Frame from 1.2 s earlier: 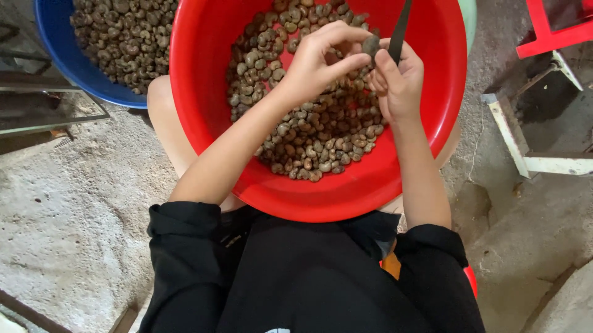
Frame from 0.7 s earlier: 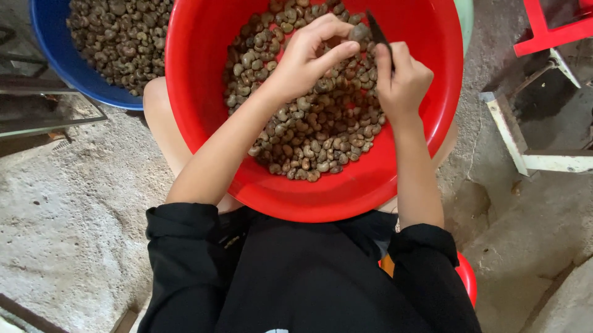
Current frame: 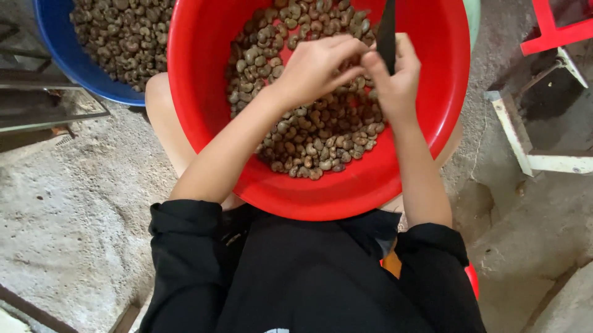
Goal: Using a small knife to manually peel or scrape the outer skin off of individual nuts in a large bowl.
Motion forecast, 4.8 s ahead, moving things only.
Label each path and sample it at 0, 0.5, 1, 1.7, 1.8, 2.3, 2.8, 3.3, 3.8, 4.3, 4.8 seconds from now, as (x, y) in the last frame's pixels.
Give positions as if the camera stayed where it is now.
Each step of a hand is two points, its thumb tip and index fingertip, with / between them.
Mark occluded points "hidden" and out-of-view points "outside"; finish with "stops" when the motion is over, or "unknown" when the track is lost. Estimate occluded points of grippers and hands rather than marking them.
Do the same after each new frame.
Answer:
small dark-bladed knife: (387, 41) (510, 40) (362, 37) (363, 54) (368, 43) (389, 34) (369, 38) (374, 35) (372, 49) (391, 47) (506, 24)
grey-brown cashew nut: hidden hidden (345, 27) (348, 37) (348, 38) (361, 49) (344, 23) (356, 60) (354, 43) (360, 47) hidden
left hand: (361, 68)/(360, 55) (310, 73)/(306, 73) (344, 41)/(350, 30) (345, 54)/(343, 41) (344, 55)/(340, 41) (354, 67)/(355, 39) (341, 33)/(341, 9) (346, 70)/(353, 47) (352, 53)/(347, 33) (354, 59)/(349, 40) (297, 84)/(297, 82)
right hand: (367, 56)/(375, 50) (487, 22)/(527, 21) (370, 49)/(369, 46) (370, 56)/(375, 57) (375, 48)/(377, 51) (373, 51)/(370, 44) (378, 47)/(372, 54) (366, 56)/(363, 53) (376, 58)/(374, 61) (381, 55)/(382, 53) (485, 7)/outside

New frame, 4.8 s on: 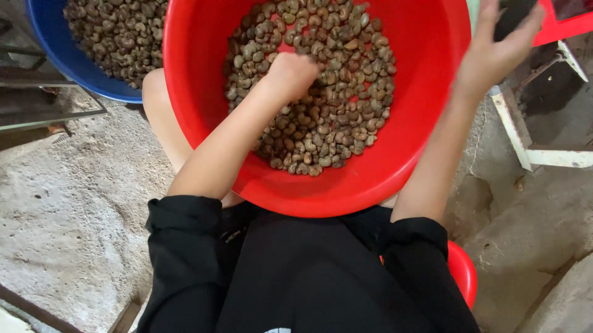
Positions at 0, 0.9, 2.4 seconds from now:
small dark-bladed knife: (512, 18) (366, 17) (362, 24)
pale greenish-brown cashew nut: hidden (336, 21) (340, 37)
left hand: (299, 80)/(298, 78) (336, 37)/(344, 10) (334, 51)/(340, 29)
right hand: (491, 1)/outside (347, 28)/(347, 24) (349, 36)/(349, 33)

